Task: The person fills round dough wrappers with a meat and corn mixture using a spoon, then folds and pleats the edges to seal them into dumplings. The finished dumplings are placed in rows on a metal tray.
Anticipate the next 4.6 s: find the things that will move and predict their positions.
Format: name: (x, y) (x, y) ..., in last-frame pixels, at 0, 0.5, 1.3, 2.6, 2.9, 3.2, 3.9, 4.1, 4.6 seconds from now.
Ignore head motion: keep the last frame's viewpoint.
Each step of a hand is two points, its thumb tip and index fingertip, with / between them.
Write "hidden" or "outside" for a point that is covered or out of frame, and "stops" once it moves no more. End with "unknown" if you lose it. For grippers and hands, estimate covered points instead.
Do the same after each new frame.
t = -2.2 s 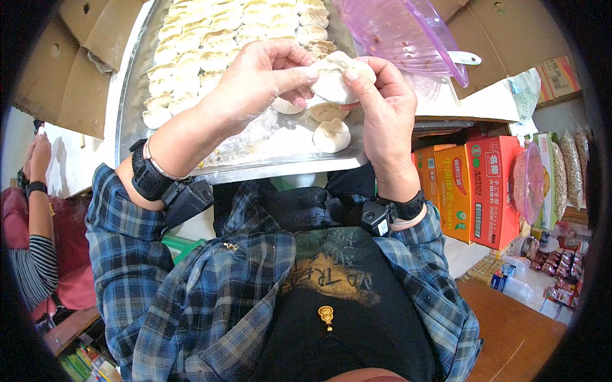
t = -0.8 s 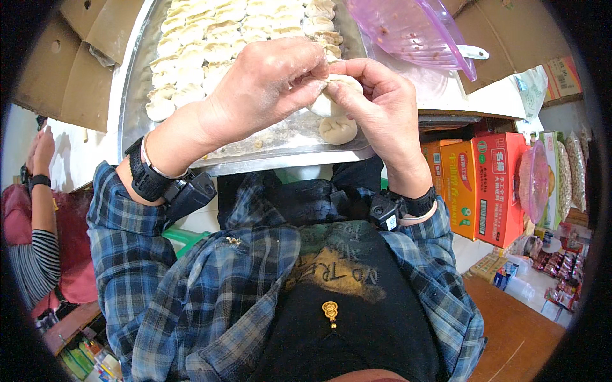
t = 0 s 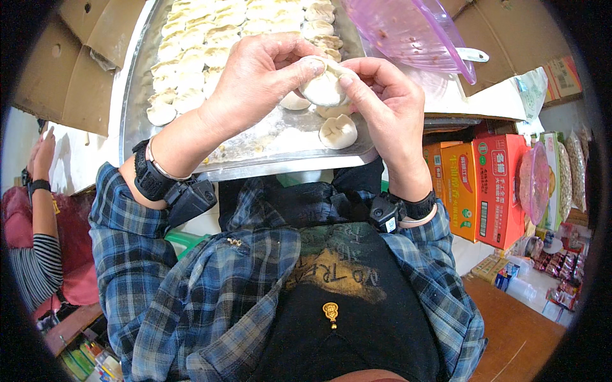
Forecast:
pleated dumpling: (323, 83) (321, 86) (319, 84) (326, 82) (325, 81) (321, 88) (334, 71) stops
left hand: (320, 69)/(323, 63) (320, 73)/(323, 63) (315, 70)/(317, 65) (319, 61)/(331, 54) (320, 72)/(320, 71) (317, 75)/(314, 70) (334, 88)/(340, 61) (333, 90)/(339, 67) (319, 62)/(325, 58)
right hand: (343, 80)/(343, 73) (338, 78)/(341, 63) (341, 82)/(343, 73) (339, 81)/(341, 74) (337, 77)/(340, 70) (333, 80)/(340, 67) (355, 53)/(345, 48) (345, 59)/(342, 53) (348, 57)/(347, 51)

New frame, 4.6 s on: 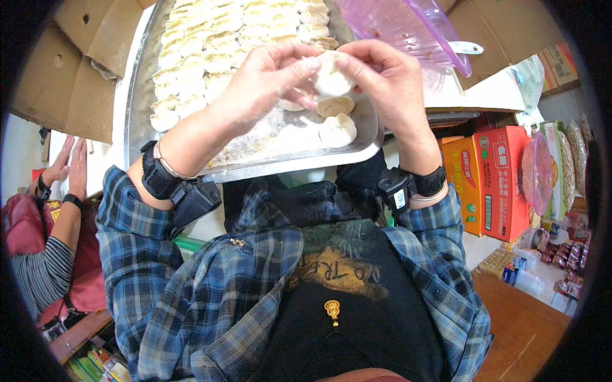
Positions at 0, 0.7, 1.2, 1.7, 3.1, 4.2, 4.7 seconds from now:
pleated dumpling: (333, 74) (331, 81) (331, 82) (331, 81) (331, 81) (341, 66) (346, 69)
left hand: (315, 64)/(321, 59) (297, 55)/(303, 48) (300, 67)/(306, 61) (292, 61)/(295, 60) (311, 71)/(307, 66) (343, 67)/(332, 64) (344, 73)/(342, 59)
right hand: (343, 56)/(341, 51) (336, 68)/(333, 63) (335, 68)/(330, 64) (401, 84)/(399, 72) (393, 109)/(392, 97) (370, 80)/(374, 59) (360, 63)/(360, 54)

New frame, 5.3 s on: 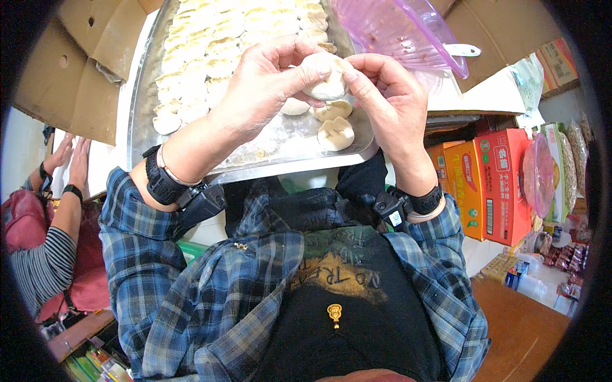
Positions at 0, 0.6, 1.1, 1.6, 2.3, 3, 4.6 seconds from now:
pleated dumpling: (325, 76) (323, 86) (324, 93) (328, 88) (334, 92) (329, 107) (333, 89)
left hand: (327, 70)/(331, 60) (328, 78)/(332, 71) (330, 82)/(333, 77) (328, 83)/(330, 74) (320, 83)/(320, 79) (323, 91)/(322, 88) (327, 90)/(337, 82)
right hand: (348, 74)/(349, 68) (343, 83)/(344, 71) (341, 86)/(344, 74) (357, 73)/(353, 60) (345, 80)/(345, 77) (339, 93)/(338, 85) (336, 75)/(333, 60)

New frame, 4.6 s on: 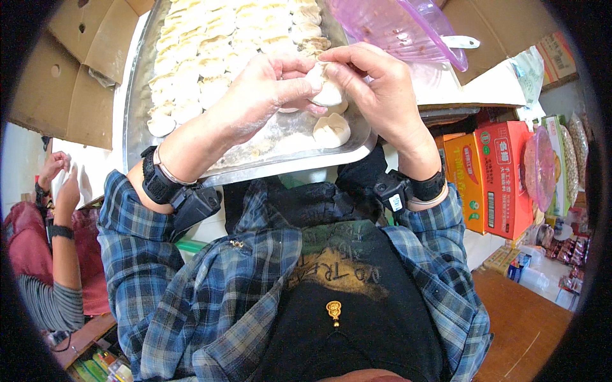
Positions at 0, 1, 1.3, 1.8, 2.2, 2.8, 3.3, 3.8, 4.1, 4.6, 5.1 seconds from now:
pleated dumpling: (326, 86) (310, 59) (325, 82) (324, 84) stops
left hand: (319, 86)/(331, 78) (313, 55)/(316, 48) (320, 78)/(327, 70) (315, 73)/(322, 67) (286, 49)/(296, 40) (236, 233)/(239, 211) (164, 246)/(169, 226) (139, 148)/(124, 146) (138, 144)/(132, 142) (127, 141)/(125, 144) (119, 111)/(122, 85)
right hand: (329, 70)/(325, 55) (412, 92)/(406, 85) (425, 108)/(419, 101) (416, 107)/(410, 100) (411, 105)/(405, 98) (321, 129)/(317, 120) (331, 120)/(329, 113) (336, 117)/(335, 113) (330, 123)/(329, 118) (317, 132)/(316, 125) (472, 68)/(472, 63)

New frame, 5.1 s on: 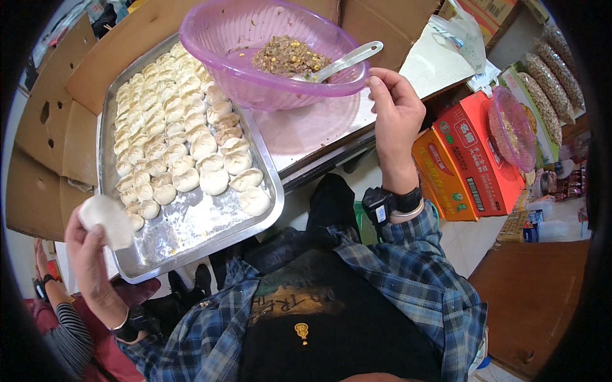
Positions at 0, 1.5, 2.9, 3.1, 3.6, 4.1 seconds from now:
round dough wrapper: (106, 222) (217, 181) (197, 177) stops
metal spoon: (335, 67) (331, 52) (350, 70) (354, 61) (355, 59) (338, 59)
left hand: (96, 225)/(93, 203) (197, 178)/(213, 160) (183, 174)/(180, 166) (183, 172)/(180, 165) (183, 169)/(181, 161) (182, 170)/(184, 161)
right hand: (370, 81)/(370, 73) (315, 50)/(315, 49) (344, 75)/(338, 64) (348, 70)/(343, 59) (339, 59)/(340, 62) (332, 55)/(329, 60)

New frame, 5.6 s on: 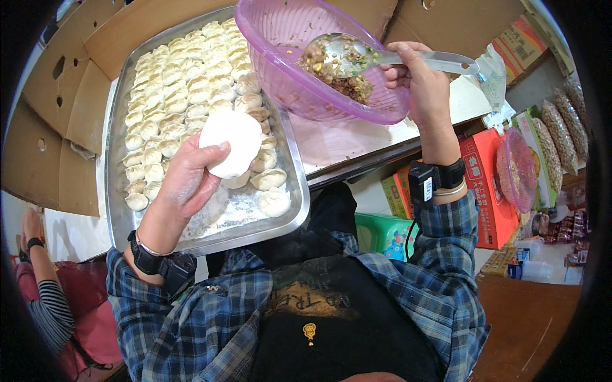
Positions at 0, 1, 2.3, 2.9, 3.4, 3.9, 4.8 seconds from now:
round dough wrapper: (230, 144) (227, 152) (242, 157) (236, 149) stops
metal spoon: (390, 58) (378, 65) (372, 57) (378, 49) (384, 49) (304, 134) (315, 125)
left hand: (227, 144)/(236, 123) (223, 147)/(229, 133) (233, 142)/(250, 135) (209, 123)/(242, 121) (182, 112)/(243, 113) (173, 111)/(245, 106) (176, 111)/(237, 101)
right hand: (400, 46)/(389, 47) (355, 57)/(358, 56) (375, 40)/(364, 48) (397, 33)/(383, 38) (423, 28)/(397, 29) (304, 152)/(297, 130) (322, 130)/(317, 114)

